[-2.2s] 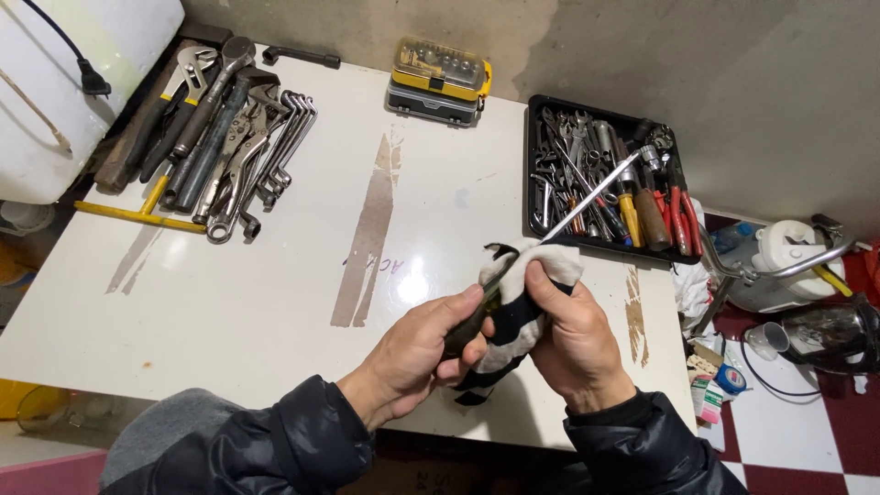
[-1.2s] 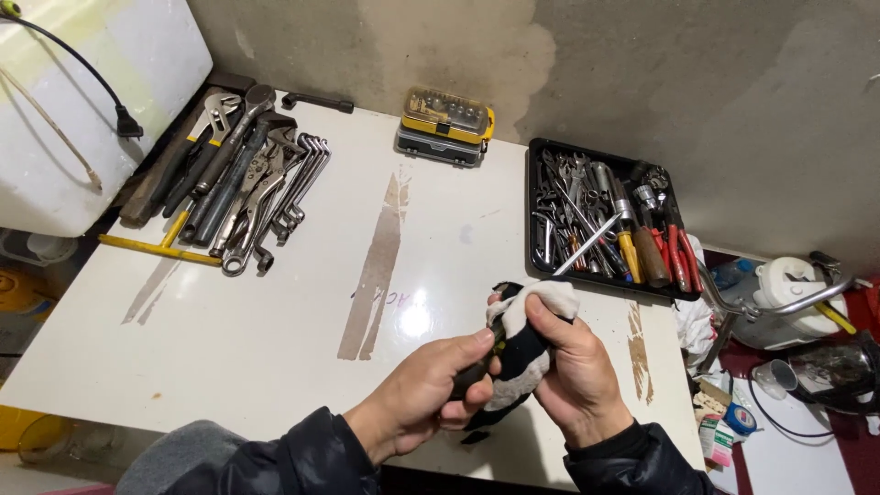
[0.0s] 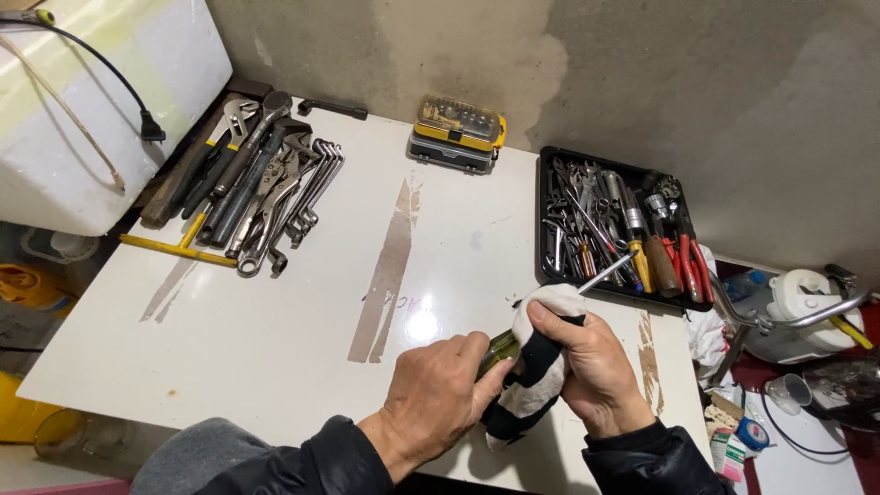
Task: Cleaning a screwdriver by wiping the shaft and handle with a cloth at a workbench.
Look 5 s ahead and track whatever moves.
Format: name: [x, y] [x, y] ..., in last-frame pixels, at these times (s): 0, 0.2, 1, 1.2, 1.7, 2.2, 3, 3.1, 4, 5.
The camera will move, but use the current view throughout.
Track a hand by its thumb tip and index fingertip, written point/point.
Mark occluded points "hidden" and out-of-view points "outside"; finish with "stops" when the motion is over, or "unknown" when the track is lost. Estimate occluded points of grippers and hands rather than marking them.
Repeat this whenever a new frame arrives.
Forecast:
long screwdriver with olive-green handle: [547, 313] [544, 314] [540, 315] [544, 317] [512, 265] [542, 297] [550, 301] [551, 297] [538, 288] [537, 298]
black and white striped cloth: [533, 360] [538, 361] [537, 359] [539, 358] [519, 346] [522, 355] [531, 358] [522, 358] [533, 357] [515, 363]
left hand: [511, 364]/[477, 363] [509, 352]/[494, 385] [501, 341]/[498, 376] [505, 351]/[490, 388] [475, 301]/[491, 340] [504, 342]/[499, 373] [506, 350]/[515, 383] [510, 364]/[514, 356] [517, 359]/[509, 380] [488, 375]/[483, 365]
right hand: [528, 307]/[528, 315] [538, 306]/[533, 308] [533, 308]/[527, 303] [532, 308]/[529, 306] [541, 292]/[524, 295] [522, 305]/[502, 325] [549, 311]/[497, 318] [532, 309]/[495, 321] [553, 293]/[513, 320] [488, 325]/[493, 344]

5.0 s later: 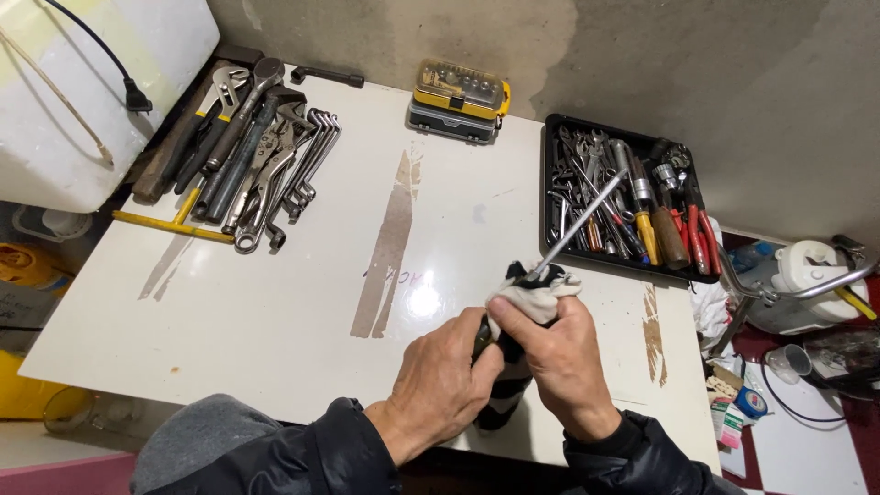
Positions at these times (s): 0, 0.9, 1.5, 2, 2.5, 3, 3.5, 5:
long screwdriver with olive-green handle: [539, 271] [556, 271] [556, 281] [548, 283] [545, 299] [547, 293] [538, 262] [410, 236]
black and white striped cloth: [517, 337] [531, 339] [533, 354] [528, 355] [536, 357] [536, 349] [527, 346] [517, 344]
left hand: [489, 349]/[484, 340] [528, 353]/[505, 337] [518, 349]/[504, 354] [506, 344]/[494, 340] [502, 356]/[483, 342] [495, 330]/[490, 350] [497, 323]/[503, 329] [415, 233]/[432, 240]
right hand: [489, 298]/[494, 318] [531, 279]/[533, 322] [548, 276]/[540, 289] [538, 277]/[543, 296] [531, 288]/[541, 307] [545, 289]/[545, 311] [539, 290]/[511, 319] [511, 296]/[517, 310]

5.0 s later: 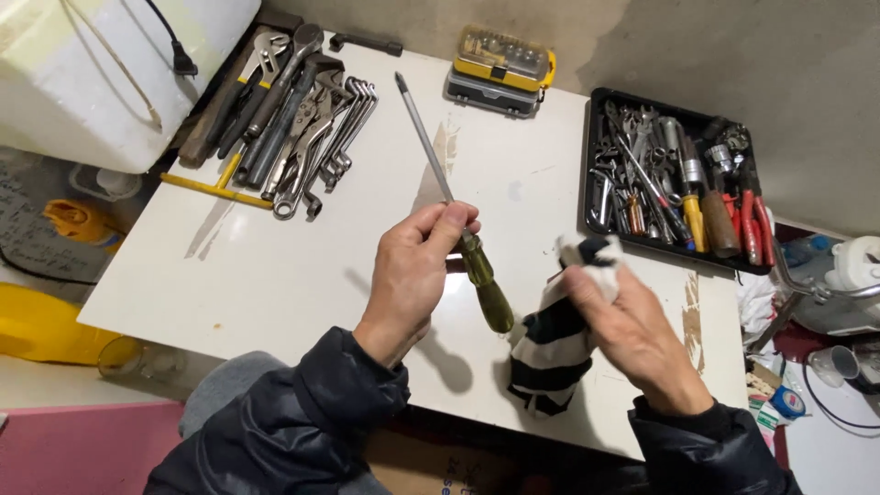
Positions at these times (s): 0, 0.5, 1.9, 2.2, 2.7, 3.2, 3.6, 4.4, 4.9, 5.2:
long screwdriver with olive-green handle: [454, 209] [462, 218] [479, 244] [474, 254] [459, 240] [475, 251] [465, 237] [475, 240] [466, 233] [475, 252]
black and white striped cloth: [558, 325] [516, 322] [509, 343] [521, 323] [531, 322] [516, 339] [530, 335] [519, 344] [531, 344] [539, 305]
left hand: [459, 205]/[475, 214] [471, 208]/[484, 222] [506, 252]/[502, 267] [512, 258]/[502, 273] [490, 243]/[484, 258] [517, 271]/[509, 275] [499, 244]/[498, 247] [504, 257]/[511, 256] [495, 249]/[503, 244] [516, 264]/[517, 268]
right hand: [556, 275]/[559, 290] [515, 349]/[540, 335] [497, 320]/[506, 294] [534, 292]/[540, 316] [537, 322]/[536, 278] [528, 306]/[520, 295] [560, 302]/[528, 278] [543, 301]/[531, 291] [535, 317]/[536, 302] [524, 310]/[548, 307]

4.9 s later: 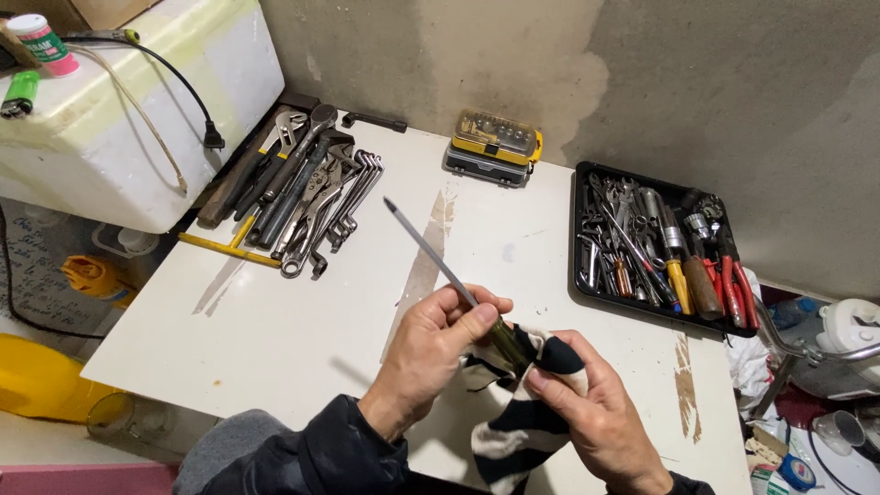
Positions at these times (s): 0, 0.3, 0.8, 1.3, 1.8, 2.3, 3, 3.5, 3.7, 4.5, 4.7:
long screwdriver with olive-green handle: [465, 294] [473, 311] [479, 306] [482, 312] [467, 298] [462, 305] [463, 302] [475, 304] [476, 303] [462, 303] [459, 296]
black and white striped cloth: [527, 401] [534, 363] [527, 405] [531, 407] [538, 382] [515, 407] [527, 384] [533, 359] [514, 397] [527, 376] [528, 381]
left hand: [491, 309]/[498, 305] [511, 323]/[512, 327] [516, 340]/[515, 325] [520, 349]/[522, 336] [500, 318]/[498, 312] [513, 341]/[517, 306] [510, 324]/[508, 336] [525, 342]/[508, 355] [524, 347]/[516, 351] [506, 327]/[506, 330] [505, 324]/[506, 322]
right hand: [530, 374]/[531, 360] [520, 368]/[542, 365] [539, 371]/[523, 352] [542, 367]/[526, 347] [549, 373]/[540, 346] [562, 348]/[515, 351] [521, 381]/[530, 344] [508, 379]/[535, 345] [515, 379]/[509, 356] [540, 368]/[553, 341] [561, 347]/[548, 339]

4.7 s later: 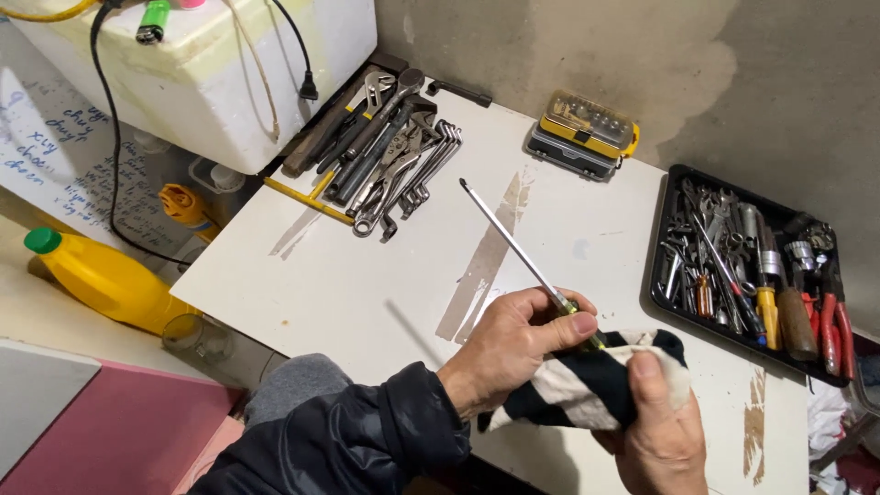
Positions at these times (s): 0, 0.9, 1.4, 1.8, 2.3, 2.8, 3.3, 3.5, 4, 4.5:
long screwdriver with olive-green handle: [545, 283] [546, 277] [562, 286] [545, 278] [552, 274] [548, 277] [546, 285] [542, 283] [585, 297] [645, 348]
black and white striped cloth: [594, 384] [595, 380] [588, 386] [611, 361] [589, 388] [594, 375] [592, 410] [593, 405] [642, 356] [618, 363]
left hand: [593, 321]/[592, 319] [592, 315]/[581, 327] [604, 342]/[596, 342] [593, 311]/[588, 319] [598, 321]/[582, 334] [595, 316]/[582, 332] [580, 298]/[571, 320] [573, 296]/[567, 316] [584, 304]/[599, 338] [624, 370]/[606, 411]
right hand: [640, 356]/[622, 345] [644, 358]/[644, 340] [591, 368]/[595, 343] [584, 382]/[625, 336] [628, 358]/[603, 342] [573, 376]/[604, 340] [638, 402]/[604, 344] [618, 395]/[615, 339] [687, 352]/[657, 328] [654, 348]/[631, 369]

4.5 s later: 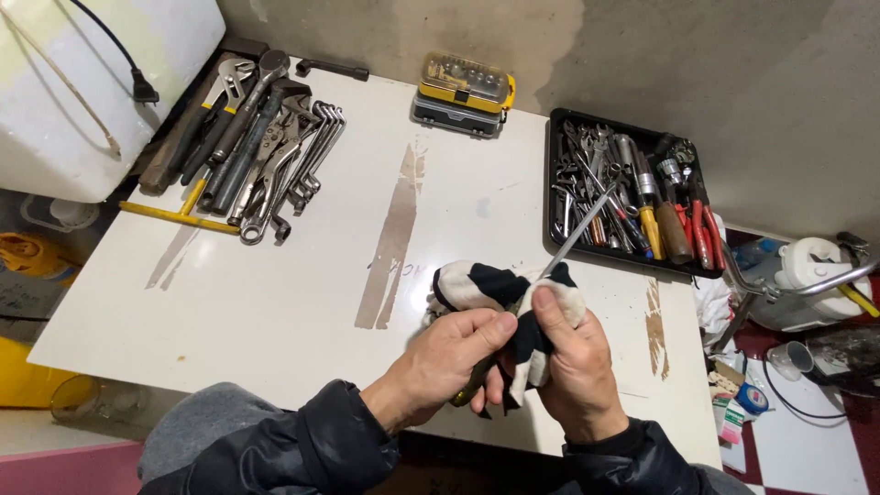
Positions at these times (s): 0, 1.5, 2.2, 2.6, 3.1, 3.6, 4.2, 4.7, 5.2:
long screwdriver with olive-green handle: [532, 290] [528, 292] [519, 299] [540, 303] [533, 301] [530, 317] [543, 299] [529, 313] [550, 304]
black and white striped cloth: [512, 311] [563, 298] [584, 294] [546, 302] [573, 290] [591, 276] [533, 319] [605, 274] [542, 323]
left hand: [517, 316]/[509, 358] [509, 320]/[502, 325] [500, 320]/[508, 341] [525, 335]/[521, 340] [513, 329]/[505, 337] [520, 343]/[505, 346] [525, 346]/[513, 335] [516, 350]/[500, 342] [520, 324]/[518, 363]
right hand: [539, 289]/[524, 313] [620, 265]/[583, 254] [645, 253]/[591, 247] [576, 266]/[557, 273] [620, 258]/[582, 243] [636, 238]/[616, 233] [554, 286]/[543, 319] [681, 242]/[655, 228] [555, 297]/[531, 308]

